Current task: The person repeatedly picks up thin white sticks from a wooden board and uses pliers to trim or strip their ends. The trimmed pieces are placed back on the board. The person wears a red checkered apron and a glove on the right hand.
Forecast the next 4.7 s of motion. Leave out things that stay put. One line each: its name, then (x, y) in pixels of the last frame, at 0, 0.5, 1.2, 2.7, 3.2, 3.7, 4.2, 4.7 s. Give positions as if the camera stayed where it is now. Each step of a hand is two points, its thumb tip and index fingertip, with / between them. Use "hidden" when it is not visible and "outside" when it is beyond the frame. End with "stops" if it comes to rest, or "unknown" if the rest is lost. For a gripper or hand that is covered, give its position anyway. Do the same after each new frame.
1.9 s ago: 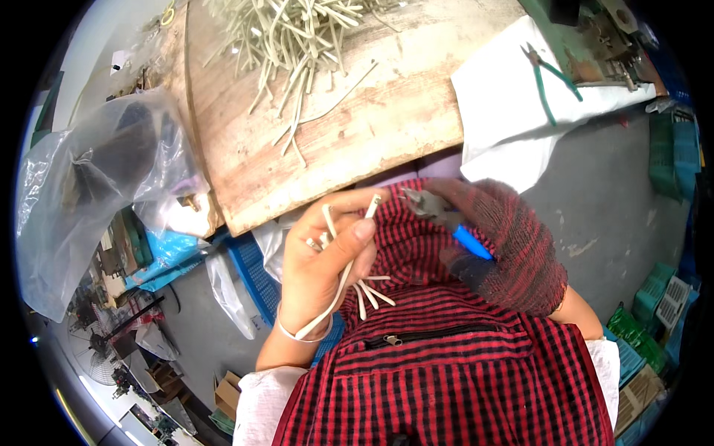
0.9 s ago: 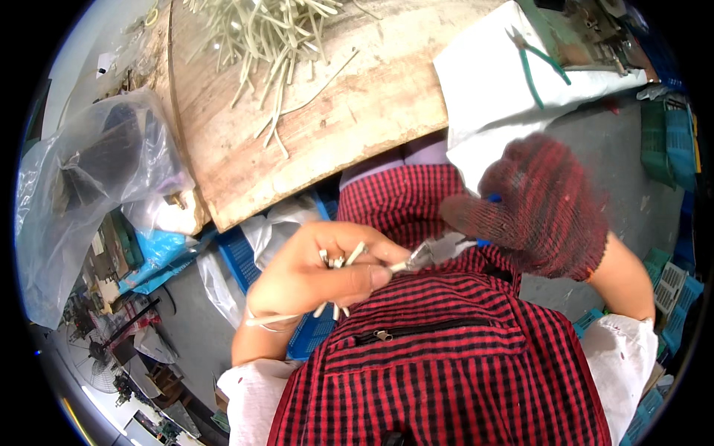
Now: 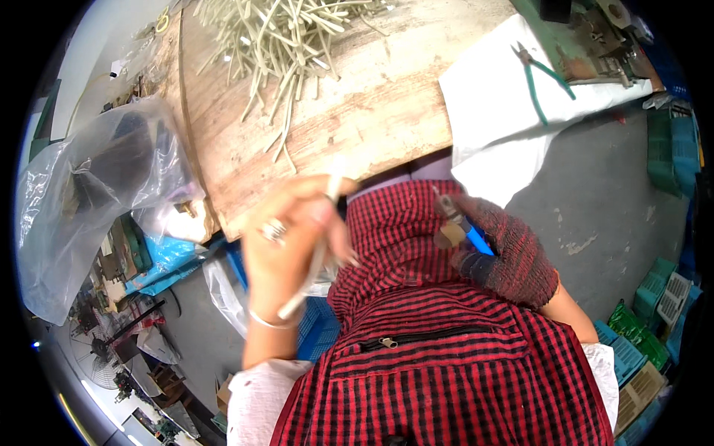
blue-handled pliers: (459, 220) (428, 221) (453, 262) (431, 229) (447, 255) (473, 214) (462, 209) (418, 223)
bundle of thin white sticks: (297, 242) (336, 265) (340, 289) (327, 275) (335, 280) (263, 111) (193, 199) (327, 269)
thin white stick: (320, 248) (337, 286) (332, 314) hidden hidden hidden hidden hidden
left hand: (328, 198)/(342, 178) (375, 236)/(383, 209) (394, 295)/(407, 272) (376, 249)/(387, 222) (389, 293)/(405, 265) (289, 106)/(271, 106) (195, 155)/(181, 143) (366, 241)/(372, 204)
right hand: (456, 256)/(449, 203) (466, 233)/(436, 182) (478, 242)/(451, 232) (470, 240)/(433, 204) (478, 227)/(455, 219) (467, 236)/(456, 190) (457, 246)/(445, 199) (453, 242)/(424, 189)

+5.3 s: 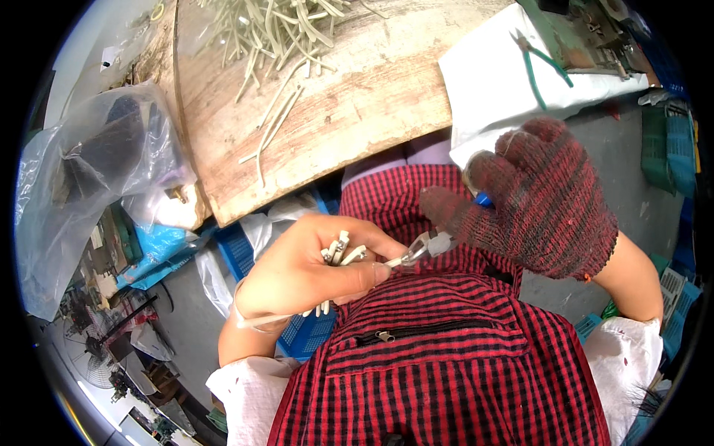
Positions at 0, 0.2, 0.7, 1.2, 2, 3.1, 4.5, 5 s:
blue-handled pliers: (443, 241) (445, 243) (472, 203) (449, 209) (445, 244) (455, 183) (442, 236) (480, 191)
bundle of thin white sticks: (334, 268) (344, 262) (252, 130) (260, 224) (340, 265) (274, 92) (344, 256) (245, 163)
left hand: (387, 282)/(399, 254) (391, 283)/(402, 255) (272, 123)/(260, 118) (298, 190)/(298, 161) (382, 288)/(399, 255) (293, 104)/(279, 96) (386, 271)/(392, 250) (265, 144)/(262, 141)
right hand: (466, 211)/(436, 201) (473, 218)/(446, 204) (477, 219)/(461, 180) (449, 247)/(432, 192) (469, 215)/(436, 202) (447, 220)/(441, 180) (469, 203)/(437, 191) (466, 215)/(468, 171)

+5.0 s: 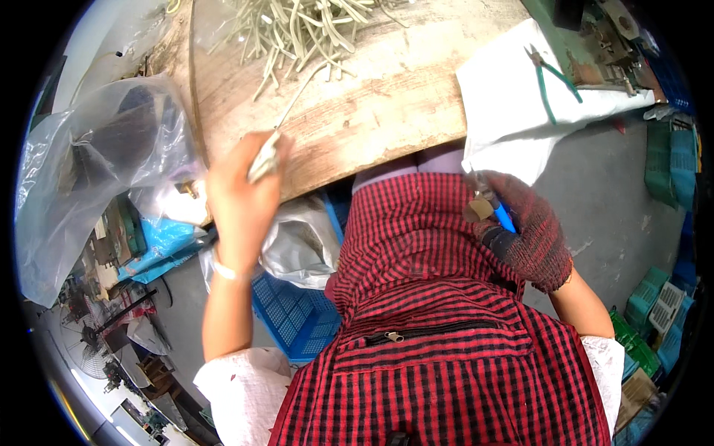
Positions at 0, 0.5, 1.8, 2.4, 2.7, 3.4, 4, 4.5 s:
blue-handled pliers: (490, 201) (491, 197) (460, 249) (455, 212) (485, 197) (444, 210) (443, 171) (437, 219)
bundle of thin white sticks: (261, 164) (197, 139) (358, 262) (295, 67) (265, 76) (304, 89) (307, 213) (346, 257)
left hand: (282, 147)/(279, 143) (199, 130)/(194, 116) (402, 287)/(414, 260) (343, 44)/(307, 65) (287, 82)/(268, 85) (334, 78)/(326, 69) (337, 170)/(329, 129) (384, 230)/(393, 205)
right hand: (475, 223)/(478, 181) (477, 225)/(473, 194) (495, 223)/(474, 210) (453, 226)/(439, 186) (473, 218)/(474, 178) (437, 239)/(440, 200) (454, 200)/(427, 177) (469, 240)/(442, 186)

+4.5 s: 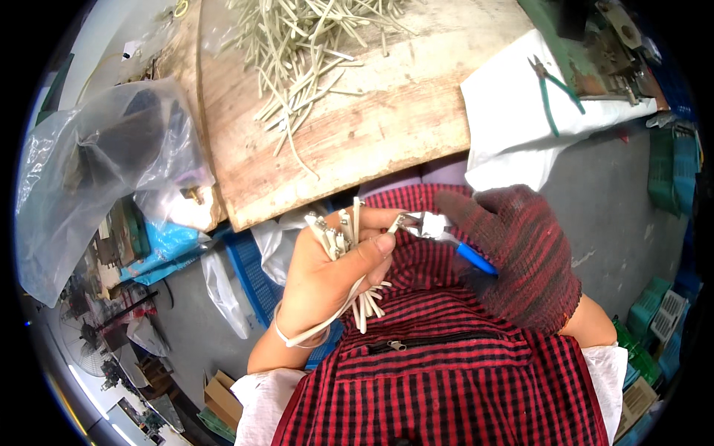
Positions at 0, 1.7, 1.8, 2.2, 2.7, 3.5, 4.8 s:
blue-handled pliers: (441, 231) (461, 231) (469, 228) (459, 233) (426, 236) (469, 255) (431, 216)
bundle of thin white sticks: (350, 265) (277, 147) (281, 149) (284, 229) (332, 264) (351, 276) (343, 271)
left hand: (388, 240)/(398, 215) (300, 123)/(278, 132) (301, 130)/(281, 140) (315, 202)/(321, 183) (375, 247)/(382, 224) (385, 269)/(391, 254) (372, 245)/(382, 201)
right hand: (471, 252)/(446, 198) (471, 251)/(461, 207) (474, 250)/(466, 206) (457, 262)/(449, 210) (454, 253)/(417, 215) (477, 253)/(462, 230) (452, 235)/(431, 183)

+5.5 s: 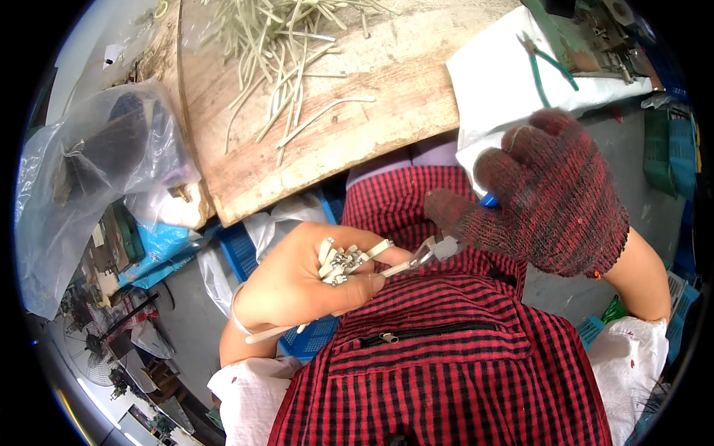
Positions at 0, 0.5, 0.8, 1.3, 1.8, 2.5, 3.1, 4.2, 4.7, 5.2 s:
blue-handled pliers: (447, 246) (495, 188) (457, 205) (425, 202) (444, 242) (445, 251) (466, 228) (433, 195) (440, 212) (450, 239)
bundle of thin white sticks: (337, 271) (241, 169) (229, 100) (333, 258) (340, 266) (350, 269) (343, 263) (336, 240) (327, 256) (342, 264)
left hand: (377, 290)/(397, 256) (279, 153)/(272, 148) (240, 93)/(226, 87) (370, 227)/(373, 193) (385, 279)/(396, 258) (393, 293)/(402, 265) (380, 243)/(382, 227) (380, 219)/(374, 177) (381, 247)/(387, 216) (393, 284)/(402, 254)
right hand: (471, 213)/(452, 200) (482, 213)/(478, 166) (461, 233)/(447, 181) (441, 234)/(414, 170) (475, 213)/(447, 197) (469, 224)/(439, 214) (476, 229)/(458, 194) (451, 225)/(419, 160) (484, 208)/(442, 178) (476, 206)/(452, 198)

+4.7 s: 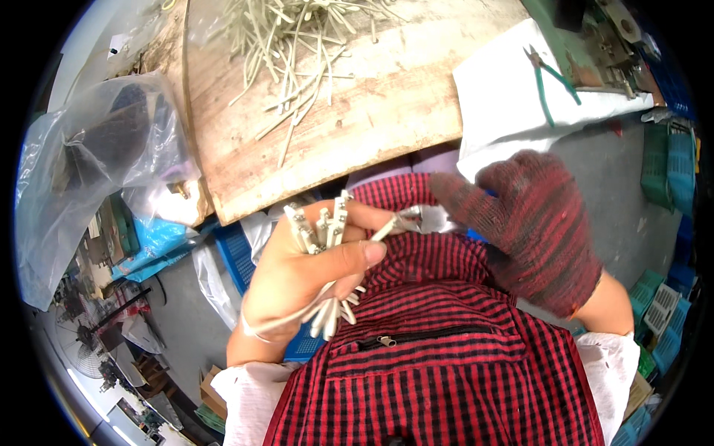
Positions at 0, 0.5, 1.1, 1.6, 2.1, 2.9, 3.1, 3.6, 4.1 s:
blue-handled pliers: (440, 221) (449, 247) (452, 244) (442, 238) (460, 204) (431, 206) (424, 213) (449, 253) (490, 207)
bundle of thin white sticks: (327, 260) (341, 269) (336, 269) (344, 257) (262, 138) (336, 250) (326, 249) (350, 270) (264, 231)
left hand: (381, 254)/(388, 222) (391, 290)/(401, 261) (393, 296)/(400, 262) (393, 286)/(397, 255) (267, 139)/(264, 124) (376, 226)/(375, 189) (369, 232)/(376, 200) (395, 294)/(402, 261) (303, 207)/(301, 187)
right hand: (483, 218)/(444, 187) (476, 216)/(453, 208) (474, 237)/(441, 218) (478, 206)/(445, 200) (459, 234)/(448, 182) (458, 232)/(423, 172) (458, 231)/(420, 179) (473, 222)/(463, 208) (482, 228)/(472, 186)

